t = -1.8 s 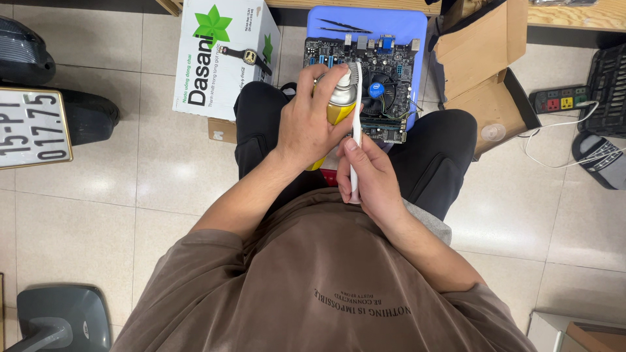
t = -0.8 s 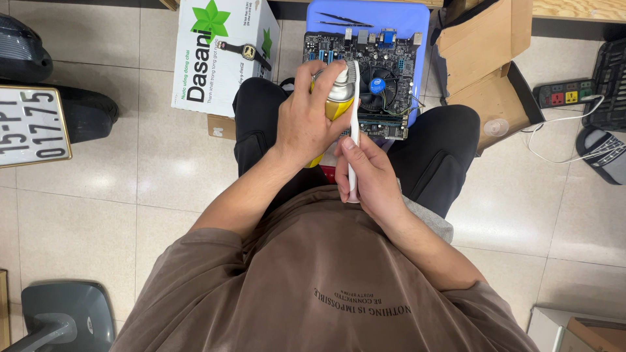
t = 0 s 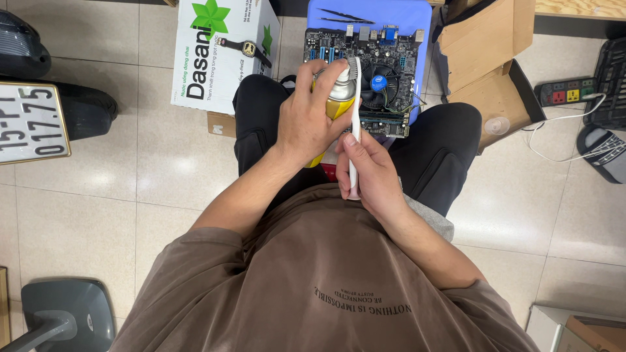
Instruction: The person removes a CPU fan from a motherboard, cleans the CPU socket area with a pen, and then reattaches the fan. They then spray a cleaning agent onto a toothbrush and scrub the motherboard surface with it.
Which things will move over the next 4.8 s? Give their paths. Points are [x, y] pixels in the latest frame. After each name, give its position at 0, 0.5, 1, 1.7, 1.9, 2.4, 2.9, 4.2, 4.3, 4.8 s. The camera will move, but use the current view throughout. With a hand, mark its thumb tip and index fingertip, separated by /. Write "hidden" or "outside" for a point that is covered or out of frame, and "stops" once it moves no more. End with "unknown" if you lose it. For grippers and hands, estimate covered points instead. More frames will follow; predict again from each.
yellow spray can: [334, 109] [333, 110] [182, 35] [206, 77] stops
white toothbrush: [356, 125] [357, 122] [460, 83] [429, 76] [451, 56] [427, 53] [438, 52] [439, 51] [438, 51] [433, 65]
left hand: [356, 103]/[342, 66] [357, 107]/[342, 68] [185, 15]/outside [212, 71]/[171, 50] [226, 57]/[186, 42] [357, 114]/[332, 61] [352, 121]/[332, 64] stops
right hand: [347, 136]/[338, 154] [350, 133]/[340, 148] [450, 98]/[448, 79] [441, 86]/[432, 85] [454, 70]/[446, 79] [433, 54]/[433, 48] [441, 53]/[462, 51] [444, 51]/[463, 57] [443, 51]/[461, 57] [442, 75]/[453, 77]

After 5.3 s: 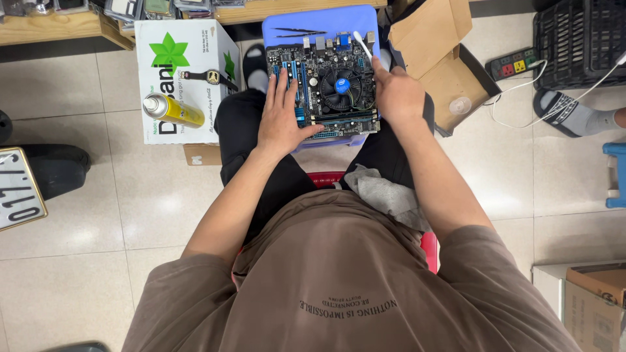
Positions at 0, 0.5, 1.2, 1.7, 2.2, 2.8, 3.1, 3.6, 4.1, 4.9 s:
white toothbrush: [373, 59] [373, 63] [371, 58] [376, 69] [396, 67] [380, 62] [389, 58] [392, 56] [401, 65] [399, 59]
right hand: [380, 78]/[375, 58] [382, 83]/[376, 67] [380, 80]/[373, 62] [385, 89]/[379, 73] [409, 75]/[400, 66] [395, 66]/[386, 55] [401, 63]/[393, 53] [403, 60]/[394, 50] [409, 70]/[404, 58] [412, 66]/[401, 57]

